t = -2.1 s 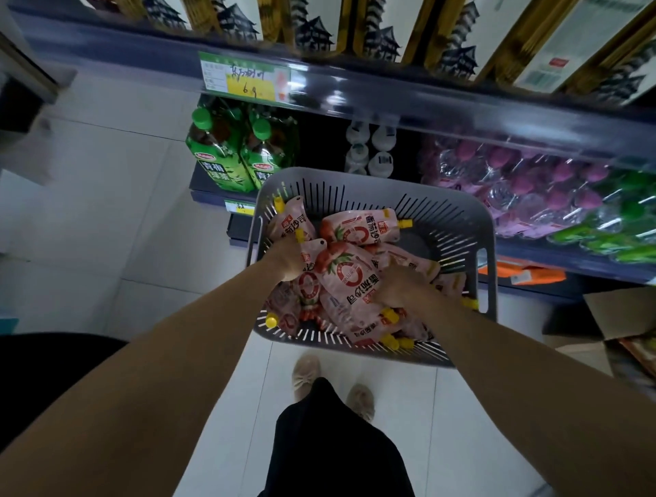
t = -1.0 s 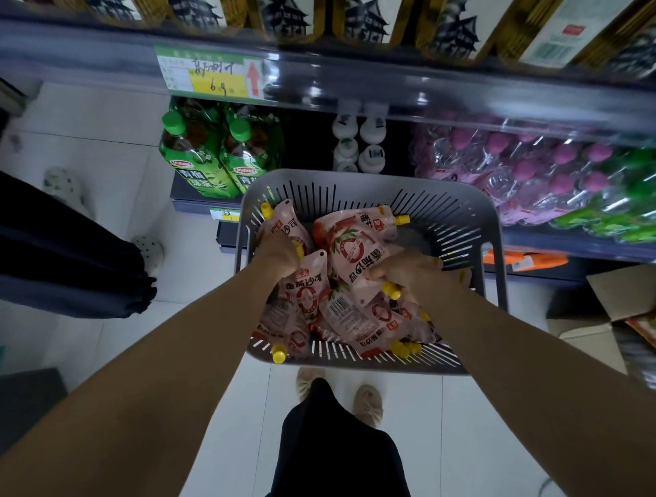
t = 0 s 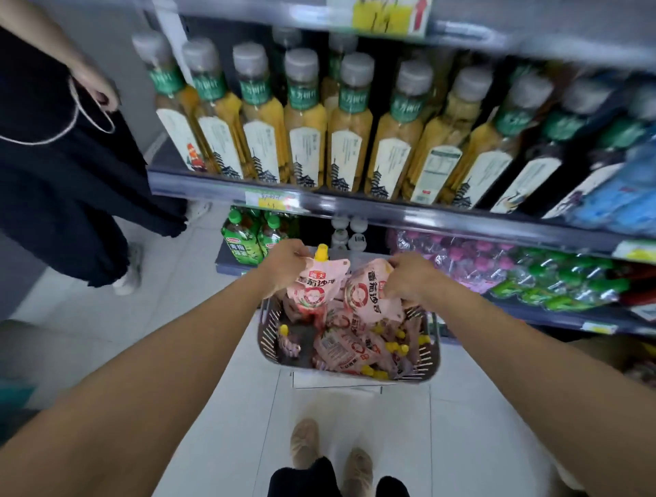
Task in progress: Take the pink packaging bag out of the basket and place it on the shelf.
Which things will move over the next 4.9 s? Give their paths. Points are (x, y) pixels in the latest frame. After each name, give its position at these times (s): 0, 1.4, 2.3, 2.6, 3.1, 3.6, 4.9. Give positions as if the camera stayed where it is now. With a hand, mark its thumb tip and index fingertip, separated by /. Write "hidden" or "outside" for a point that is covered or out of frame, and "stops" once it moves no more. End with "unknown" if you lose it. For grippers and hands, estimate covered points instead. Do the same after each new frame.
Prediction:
pink ketchup pouch: (315, 286) outside outside outside outside outside outside
pink ketchup pouch: (371, 292) outside outside outside stops

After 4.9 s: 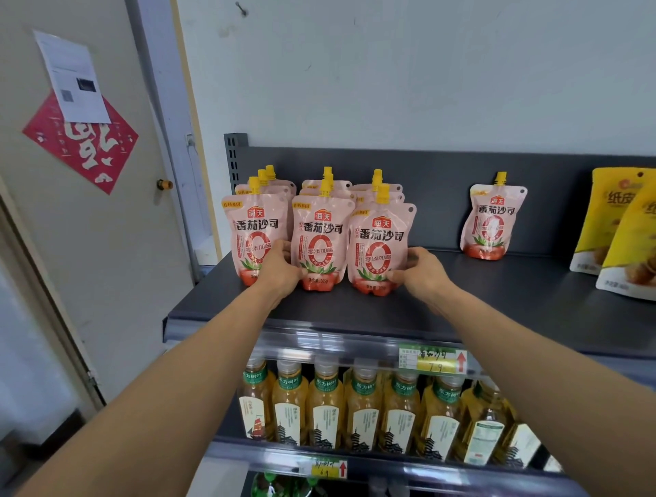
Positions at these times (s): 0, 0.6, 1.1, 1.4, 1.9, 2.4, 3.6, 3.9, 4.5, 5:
pink ketchup pouch: (322, 243) (324, 244) (319, 246) (320, 249) (320, 247) (320, 246) (347, 313) stops
pink ketchup pouch: (378, 248) (379, 248) (379, 248) (381, 247) (381, 246) (381, 245) (392, 279) stops
left hand: (306, 273)/(295, 249) (326, 278)/(304, 247) (317, 278)/(312, 252) (314, 276)/(313, 252) (316, 277)/(313, 251) (315, 272)/(301, 251) outside/(401, 493) outside outside outside
right hand: (387, 276)/(399, 255) (379, 277)/(392, 258) (377, 278)/(391, 259) (379, 276)/(390, 258) (380, 277)/(390, 256) (384, 274)/(398, 251) outside outside outside outside

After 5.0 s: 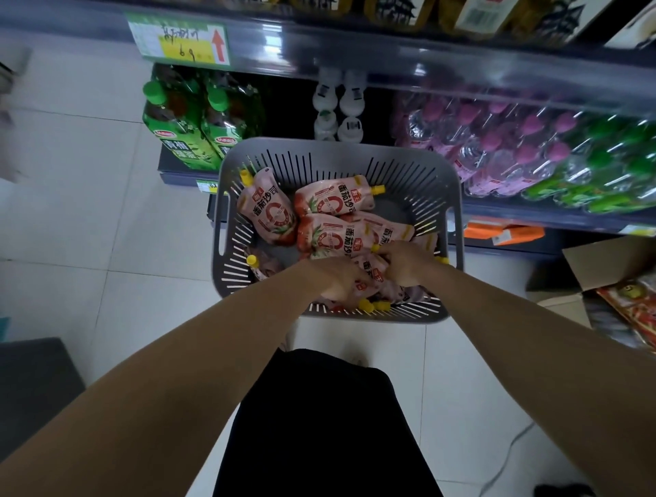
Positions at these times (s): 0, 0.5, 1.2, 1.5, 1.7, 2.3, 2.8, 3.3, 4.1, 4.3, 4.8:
pink ketchup pouch: (343, 291) (331, 278) (302, 217) (290, 164) (239, 26) hidden hidden hidden hidden hidden hidden
pink ketchup pouch: (374, 271) (371, 271) (368, 223) (401, 162) hidden hidden hidden hidden hidden hidden hidden
left hand: (356, 307)/(378, 281) (333, 284)/(344, 271) (306, 196)/(301, 192) (292, 100)/(290, 99) outside unknown
right hand: (389, 269)/(371, 248) (390, 274)/(371, 252) (378, 202)/(373, 186) (420, 118)/(407, 101) unknown

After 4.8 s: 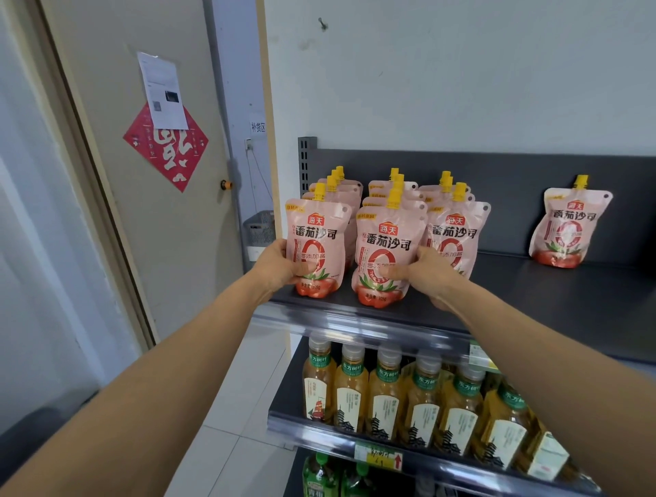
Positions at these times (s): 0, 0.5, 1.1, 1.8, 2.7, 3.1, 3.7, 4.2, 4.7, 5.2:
pink ketchup pouch: outside outside outside outside outside outside outside outside outside (543, 345)
left hand: (316, 268)/(306, 248) (311, 251)/(295, 237) outside outside outside outside outside outside (512, 472)/(522, 469) (561, 292)/(563, 280)
right hand: (377, 275)/(380, 258) (411, 260)/(420, 244) outside outside outside outside outside outside outside/(653, 467) outside

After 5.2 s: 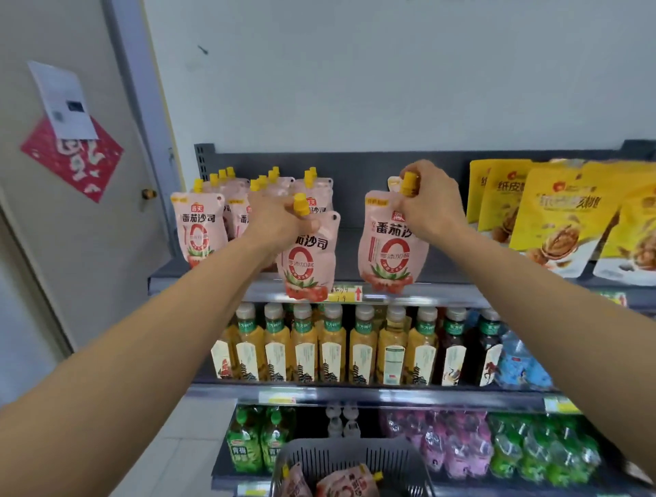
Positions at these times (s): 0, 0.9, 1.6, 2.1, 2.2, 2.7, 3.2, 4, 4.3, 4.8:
pink ketchup pouch: (308, 256) (309, 234) (305, 232) stops
pink ketchup pouch: (393, 242) (377, 229) (373, 229) (370, 225) (370, 223) (358, 207) (357, 203) (360, 230) stops
left hand: (318, 225)/(315, 217) (322, 204)/(313, 195) (310, 205)/(300, 191) (327, 182)/(328, 171) (340, 184)/(343, 176) (363, 223)/(366, 221) (364, 233)/(366, 230) (363, 362)/(364, 361) (320, 451)/(324, 457) outside
right hand: (397, 191)/(403, 168) (379, 194)/(372, 180) (371, 222)/(380, 213) (372, 224)/(373, 217) (372, 222)/(374, 215) (360, 207)/(363, 203) (365, 200)/(369, 198) (383, 352)/(377, 350) (372, 448)/(371, 451) outside

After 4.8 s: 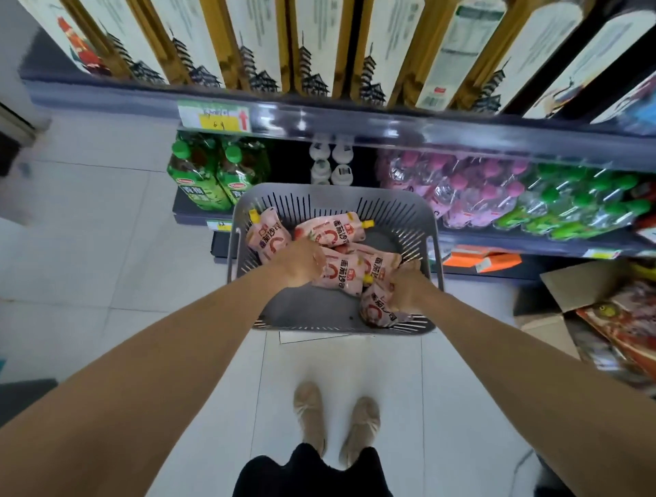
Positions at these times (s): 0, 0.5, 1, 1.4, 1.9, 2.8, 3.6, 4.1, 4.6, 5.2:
pink ketchup pouch: (336, 272) (343, 272) (338, 273) (332, 253) (338, 158) hidden hidden hidden hidden hidden
pink ketchup pouch: (379, 305) (379, 303) (379, 301) (372, 274) (438, 191) hidden hidden hidden hidden outside
left hand: (316, 271)/(324, 268) (329, 267)/(339, 247) (332, 266)/(340, 259) (328, 256)/(325, 242) (322, 158)/(331, 140) unknown
right hand: (393, 302)/(392, 292) (398, 300)/(393, 296) (395, 292)/(389, 283) (391, 267)/(388, 273) (458, 151)/(462, 160) unknown

